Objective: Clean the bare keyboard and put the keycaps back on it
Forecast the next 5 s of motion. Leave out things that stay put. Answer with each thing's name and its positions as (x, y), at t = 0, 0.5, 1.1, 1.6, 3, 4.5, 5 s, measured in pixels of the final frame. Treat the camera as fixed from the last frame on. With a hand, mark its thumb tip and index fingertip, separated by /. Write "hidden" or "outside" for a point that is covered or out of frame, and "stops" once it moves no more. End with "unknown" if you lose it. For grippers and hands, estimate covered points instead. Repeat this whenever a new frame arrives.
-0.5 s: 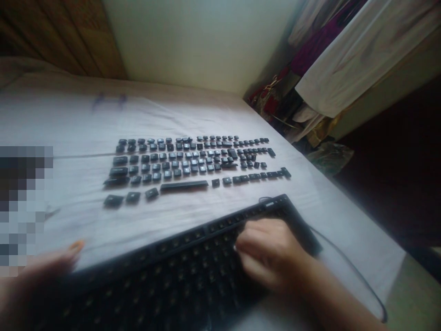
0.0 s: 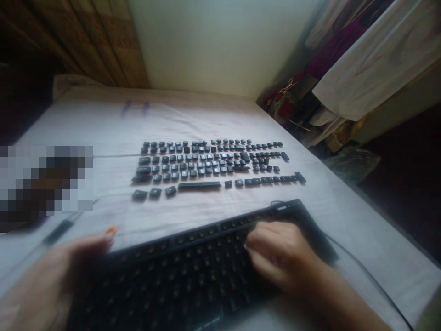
black keyboard without keycaps: hidden (201, 272) (208, 288) (214, 283) (212, 305) (214, 246) (203, 242)
small white cleaning wad: (246, 246) (248, 248) (258, 247) (261, 264) (277, 202) (244, 214) (236, 221)
right hand: (254, 244)/(257, 260) (254, 245)/(254, 255) (267, 251)/(262, 254) (270, 262)/(261, 266) (273, 201)/(272, 201) (249, 213)/(247, 216) (242, 220)/(241, 226)

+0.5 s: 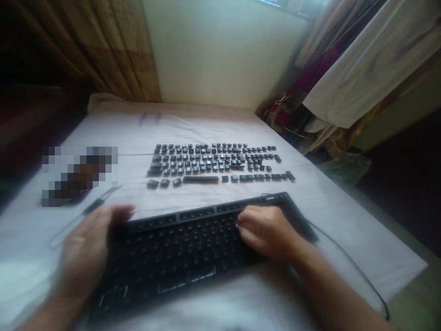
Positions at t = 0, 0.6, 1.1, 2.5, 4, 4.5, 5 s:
black keyboard without keycaps: (200, 246) (204, 250) (209, 247) (206, 258) (210, 219) (202, 221) (203, 221)
small white cleaning wad: (238, 225) (244, 220) (244, 228) (263, 190) (235, 199) (230, 205) (229, 206)
left hand: (105, 211)/(124, 211) (101, 228)/(123, 219) (110, 237)/(126, 223) outside/(208, 287) (194, 250)/(199, 237) (187, 253)/(201, 245) (188, 257)/(203, 248)
right hand: (243, 223)/(243, 231) (250, 222)/(247, 226) (249, 225)/(244, 231) (259, 189)/(260, 190) (240, 198)/(238, 201) (234, 204)/(234, 210) (235, 204)/(234, 211)

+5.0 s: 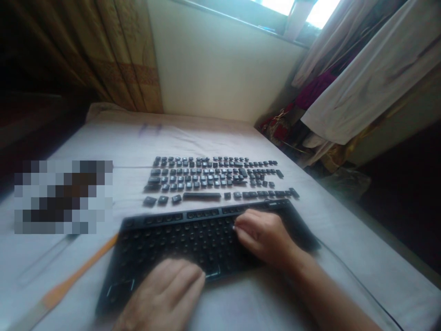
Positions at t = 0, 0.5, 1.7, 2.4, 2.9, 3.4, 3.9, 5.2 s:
black keyboard without keycaps: (205, 246) (205, 248) (207, 249) (206, 251) (206, 254) (206, 257) (207, 256) (208, 264)
small white cleaning wad: (234, 228) (237, 228) (228, 231) hidden hidden hidden hidden (224, 243)
left hand: (188, 295)/(205, 282) (191, 298)/(207, 285) (193, 298)/(207, 283) (193, 300)/(208, 285) (198, 309)/(212, 294) (199, 308)/(213, 294) (199, 305)/(213, 295) (200, 317)/(215, 300)
right hand: (240, 226)/(240, 234) (243, 226)/(241, 232) (235, 228)/(234, 236) (232, 230)/(231, 239) (233, 232)/(233, 239) (228, 235)/(228, 243) (227, 236)/(227, 244) (231, 240)/(230, 247)

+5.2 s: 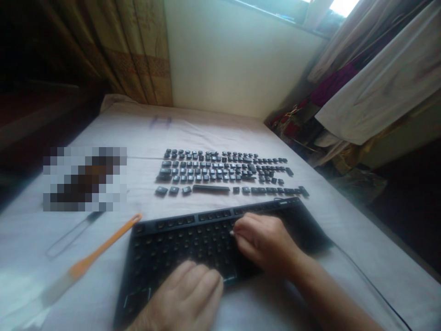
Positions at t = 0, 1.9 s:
small white cleaning wad: (232, 234) (222, 235)
right hand: (239, 231)/(238, 238) (232, 238)/(228, 242)

